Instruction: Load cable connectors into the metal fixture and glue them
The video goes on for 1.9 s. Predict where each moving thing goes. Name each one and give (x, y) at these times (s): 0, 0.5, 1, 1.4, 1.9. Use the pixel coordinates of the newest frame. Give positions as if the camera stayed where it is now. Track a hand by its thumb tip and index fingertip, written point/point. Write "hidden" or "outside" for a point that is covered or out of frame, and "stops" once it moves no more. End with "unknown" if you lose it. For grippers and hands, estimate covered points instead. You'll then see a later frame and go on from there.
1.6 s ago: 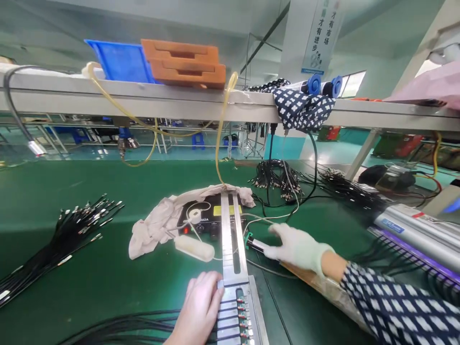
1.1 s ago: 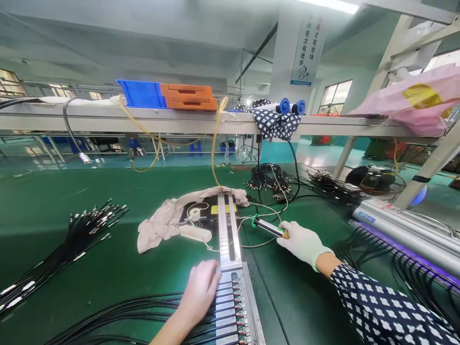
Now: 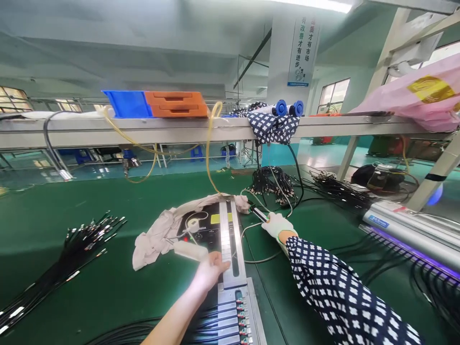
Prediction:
glue syringe with wrapped handle: (277, 230) (284, 245) stops
bundle of black cables with connectors: (140, 330) (140, 330) outside outside outside
left hand: (231, 258)/(230, 261) (206, 311)/(206, 283) outside (153, 336)/outside outside
right hand: (265, 223)/(269, 220) (260, 269)/(254, 262) (253, 285)/(250, 278) (249, 291)/(244, 275) (249, 289)/(243, 275)

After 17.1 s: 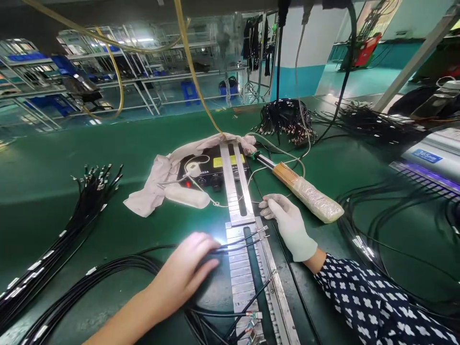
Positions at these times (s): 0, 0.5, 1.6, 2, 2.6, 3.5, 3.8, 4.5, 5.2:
bundle of black cables with white labels: (147, 264) (161, 257) stops
left hand: (216, 266)/(221, 257) (232, 255)/(234, 260) (225, 243)/(225, 240) (223, 237)/(224, 236) (216, 245)/(231, 240) (216, 257)/(230, 245) (217, 278)/(219, 285) (222, 245)/(233, 243) (222, 248)/(234, 245)

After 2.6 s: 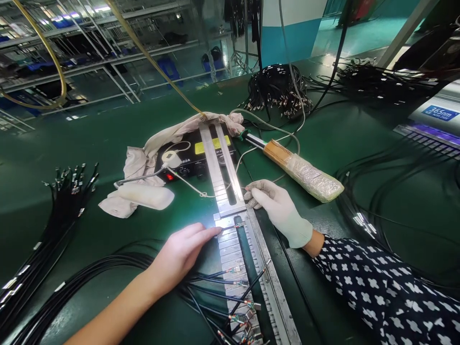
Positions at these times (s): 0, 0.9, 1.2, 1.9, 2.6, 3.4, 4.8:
bundle of black cables with white labels: (137, 261) (137, 261) (137, 261) (137, 261) (137, 261) (137, 261) (102, 284)
left hand: (204, 240)/(221, 233) (204, 254)/(220, 238) (205, 277)/(208, 283) (210, 240)/(222, 237) (210, 243)/(223, 238) (214, 252)/(226, 247) (172, 337)/(179, 334)
right hand: (251, 189)/(247, 191) (250, 195)/(248, 197) (256, 206)/(253, 207) (255, 203)/(251, 205) (255, 203)/(251, 205) (261, 209)/(257, 211) (247, 236)/(239, 224)

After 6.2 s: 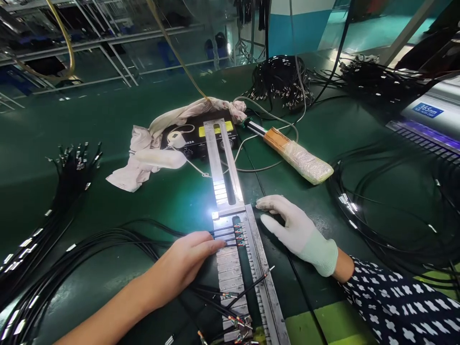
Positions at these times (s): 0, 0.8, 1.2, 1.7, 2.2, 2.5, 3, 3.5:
small bunch of black connector cables: (234, 337) (234, 337) (234, 337) (234, 337) (234, 337) (234, 337) outside (222, 334)
left hand: (207, 250)/(227, 246) (203, 292)/(205, 298) (215, 261)/(230, 258) (216, 260)/(231, 254) (206, 274)/(227, 257) (206, 259)/(221, 241) (200, 264)/(205, 267) (201, 248)/(214, 242)
right hand: (266, 217)/(257, 210) (266, 219)/(258, 213) (266, 217)/(257, 213) (265, 217)/(257, 214) (247, 230)/(244, 214) (243, 209)/(242, 198) outside (261, 205)/(256, 208)

